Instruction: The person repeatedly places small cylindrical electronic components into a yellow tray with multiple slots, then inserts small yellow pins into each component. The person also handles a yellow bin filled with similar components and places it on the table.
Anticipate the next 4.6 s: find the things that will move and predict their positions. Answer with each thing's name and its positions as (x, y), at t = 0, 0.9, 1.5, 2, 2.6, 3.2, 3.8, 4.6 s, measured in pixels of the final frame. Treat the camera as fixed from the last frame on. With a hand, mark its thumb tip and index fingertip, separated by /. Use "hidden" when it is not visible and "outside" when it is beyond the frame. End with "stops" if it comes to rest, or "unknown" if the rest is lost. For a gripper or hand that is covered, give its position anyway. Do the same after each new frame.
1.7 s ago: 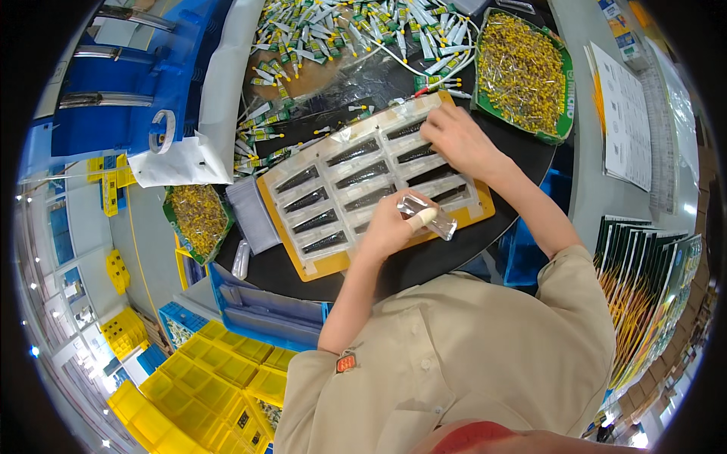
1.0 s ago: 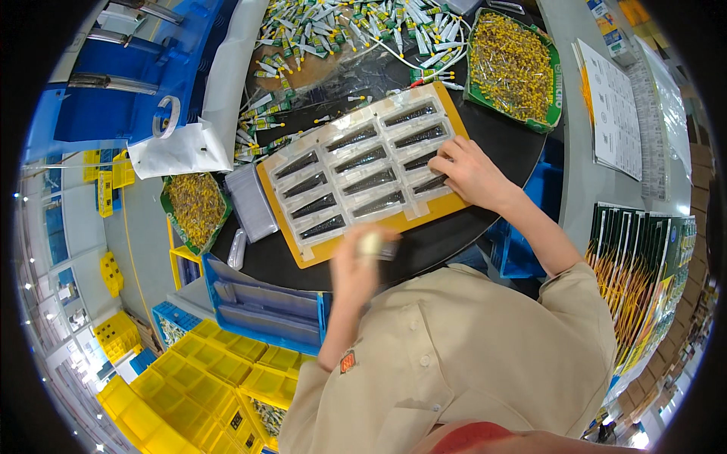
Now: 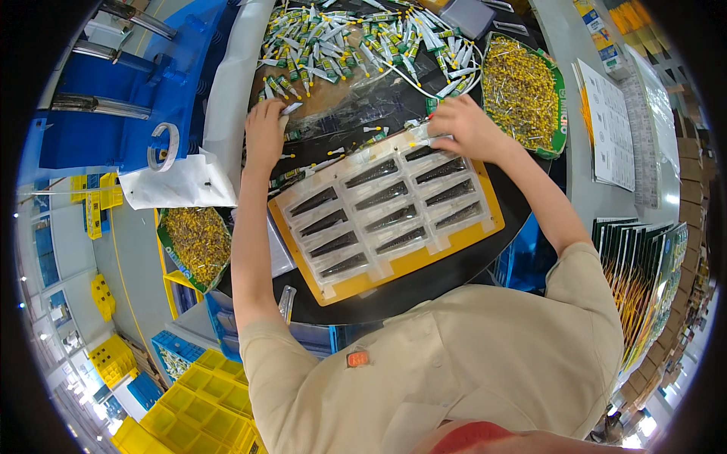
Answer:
small glue tube: (289, 109) (323, 223) stops
small glue tube: hidden hidden (330, 212) (330, 212) (339, 242) (334, 244) stops
small glue tube: hidden hidden (284, 130) (355, 262) (356, 268) (354, 260) (349, 262) (343, 264)
small glue tube: hidden hidden hidden (351, 120) (309, 204) (314, 201) stops
small glue tube: hidden hidden hidden hidden hidden (284, 85) (389, 221) (392, 221)
left hand: (282, 116)/(286, 105) (283, 143)/(267, 124) (279, 147)/(273, 133) (341, 279)/(342, 264) (336, 253)/(332, 240) (349, 269)/(350, 260) (373, 226)/(355, 190) (309, 140)/(312, 119)
right hand: (439, 142)/(437, 132) (335, 95)/(331, 89) (329, 172)/(330, 165) (373, 125)/(370, 120) (319, 199)/(320, 195) (286, 85)/(285, 77) (407, 212)/(395, 211) (413, 110)/(408, 108)

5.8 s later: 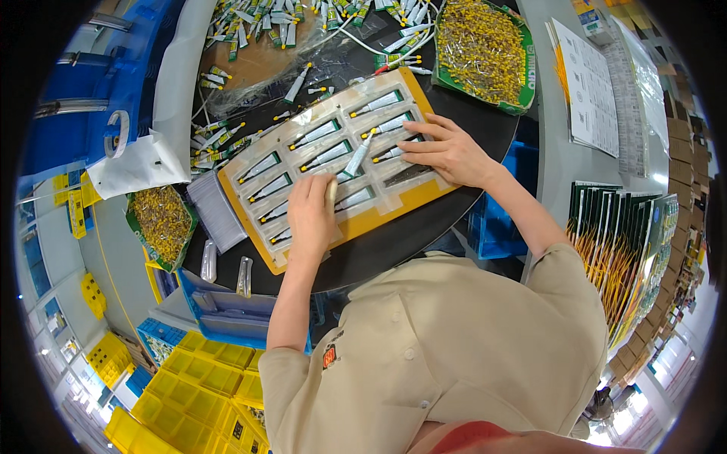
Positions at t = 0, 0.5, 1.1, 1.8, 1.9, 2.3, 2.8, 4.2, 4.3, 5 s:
bunch of yellow pins: hidden hidden hidden (485, 48) (480, 47) (493, 47) (388, 82) (276, 207) (288, 198) (306, 170)
small glue tube: (358, 155) (383, 155) (412, 170) stops
left hand: (333, 186)/(333, 176) (381, 164)/(381, 150) (396, 174)/(403, 164) (483, 66)/(484, 41) (482, 59)/(481, 29) (491, 54)/(488, 44) (395, 72)/(395, 66) (273, 213)/(281, 199) (286, 206)/(294, 192) (302, 174)/(312, 160)
right hand: (427, 153)/(409, 154) (485, 67)/(477, 45) (491, 60)/(487, 50) (507, 42)/(505, 36) (502, 50)/(501, 43) (506, 44)/(504, 38) (391, 62)/(383, 55) (333, 128)/(325, 122) (340, 136)/(331, 130) (325, 131)/(317, 121)

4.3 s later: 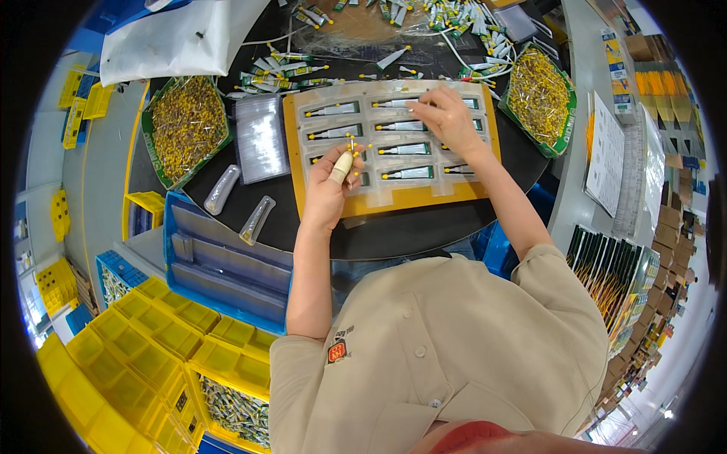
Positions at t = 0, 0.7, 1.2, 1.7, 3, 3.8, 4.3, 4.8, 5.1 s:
bunch of yellow pins: (353, 150) (380, 131) (395, 153) (308, 150) hidden hidden hidden hidden hidden
left hand: (349, 156)/(361, 146) (377, 132)/(388, 124) (391, 149)/(402, 151) (305, 146)/(309, 140) (330, 156)/(335, 148) (328, 142)/(333, 133) (312, 177)/(310, 167) (186, 137)/(182, 135) (155, 143)/(151, 147)
right hand: (415, 116)/(412, 107) (405, 106)/(403, 94) (407, 152)/(394, 143) (461, 107)/(458, 102) (480, 156)/(480, 149) (421, 118)/(423, 114) (419, 142)/(420, 138) (465, 105)/(462, 99) (463, 99)/(464, 95)

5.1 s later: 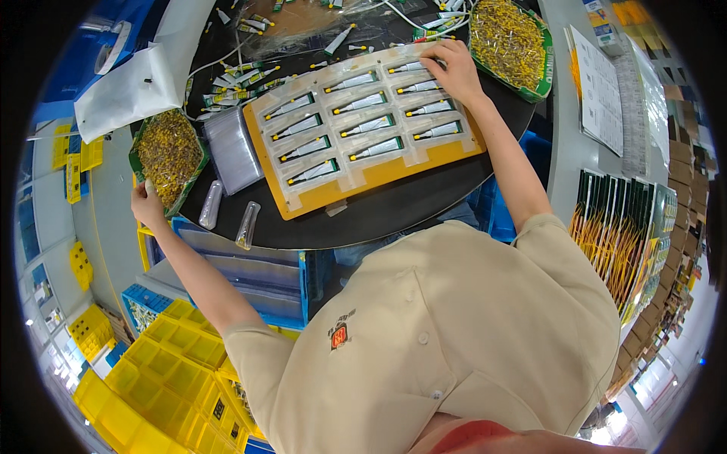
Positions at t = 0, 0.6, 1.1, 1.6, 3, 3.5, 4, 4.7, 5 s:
yellow slotted tray: (365, 127) (365, 127) (365, 127) (365, 127) (365, 127) (365, 127) (365, 127) (365, 127) (280, 154)
green box of yellow pins: (509, 43) (509, 43) (509, 43) (509, 43) (509, 43) (509, 43) (509, 43) (509, 43) (474, 122)
green box of yellow pins: (168, 157) (168, 157) (168, 157) (168, 157) (168, 157) (168, 157) (168, 157) (168, 157) (242, 80)
round black turntable: (329, 16) (329, 16) (329, 16) (329, 16) (329, 16) (329, 16) (329, 16) (329, 16) (347, 20)
printed backing card: (598, 91) (598, 91) (598, 91) (598, 91) (597, 89) (596, 80) (387, 134) (364, 145) (269, 169)
stack of clear plastic blisters: (248, 225) (248, 225) (248, 225) (248, 225) (248, 225) (248, 225) (248, 225) (248, 225) (165, 186)
left hand: (147, 178)/(145, 183) (293, 135)/(293, 125) (335, 202)/(323, 170) (292, 132)/(273, 108) (390, 134)/(389, 128) (370, 165)/(372, 133) (240, 123)/(227, 100) (324, 127)/(305, 97) (317, 115)/(308, 87)
right hand: (423, 60)/(423, 56) (467, 55)/(467, 45) (505, 53)/(508, 50) (481, 109)/(480, 104) (576, 103)/(587, 104) (604, 94)/(605, 86) (472, 180)/(454, 176) (531, 107)/(520, 105) (463, 189)/(452, 195)

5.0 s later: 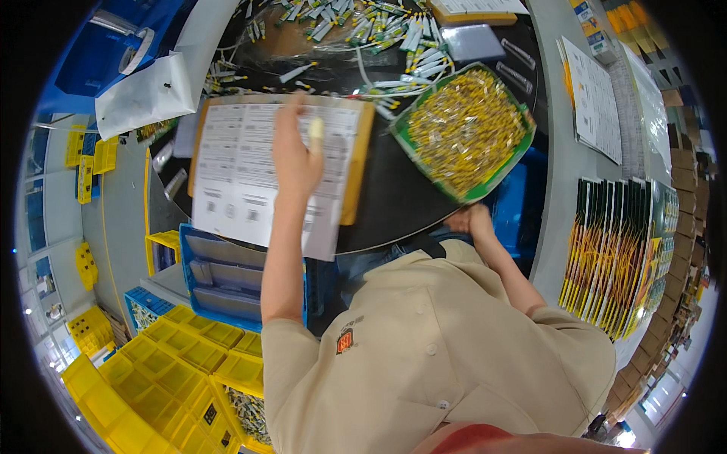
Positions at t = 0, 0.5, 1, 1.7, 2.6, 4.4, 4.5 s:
yellow slotted tray: (281, 159) (190, 129) hidden hidden outside stops
yellow slotted tray: (475, 11) (446, 83) (364, 140) stops
green box of yellow pins: (465, 131) (277, 206) (180, 165) stops
green box of yellow pins: (255, 88) outside (499, 51) stops
round black turntable: (346, 40) (335, 55) (334, 40) stops
printed backing card: (270, 173) (174, 143) hidden hidden outside stops
printed blister card of glue tubes: (479, 6) (459, 81) (372, 153) (411, 150) (659, 251) stops
stack of clear plastic blisters: hidden hidden hidden hidden (384, 179) (354, 174) (358, 172)
left hand: (316, 125)/(308, 99) (359, 257)/(363, 253) (215, 230)/(225, 227) (262, 210)/(253, 194) (372, 183)/(367, 159) (343, 156)/(340, 165) (353, 156)/(349, 162)
right hand: (462, 203)/(451, 210) (472, 86)/(474, 66) (413, 129)/(404, 104) (441, 122)/(428, 118) (502, 178)/(499, 151) (344, 131)/(340, 124) (348, 113)/(343, 105)

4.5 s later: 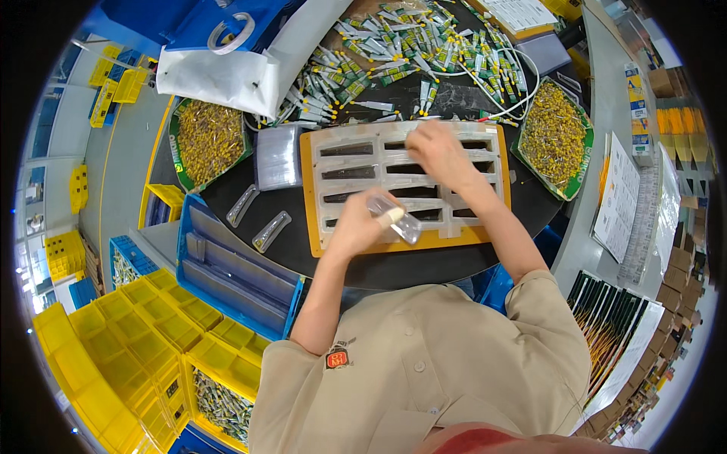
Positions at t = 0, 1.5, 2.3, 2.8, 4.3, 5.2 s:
stack of clear plastic blisters: (395, 219) (455, 209) (446, 232) (282, 220) (269, 232) (269, 232)
left hand: (396, 203)/(388, 204) (459, 185)/(449, 195) (453, 214)/(447, 222) (286, 226)/(287, 211) (345, 181)/(344, 174) (315, 108)/(333, 98)
right hand: (405, 157)/(402, 148) (476, 146)/(477, 135) (472, 214)/(470, 206) (462, 145)/(456, 139) (367, 107)/(366, 96) (382, 108)/(373, 100)

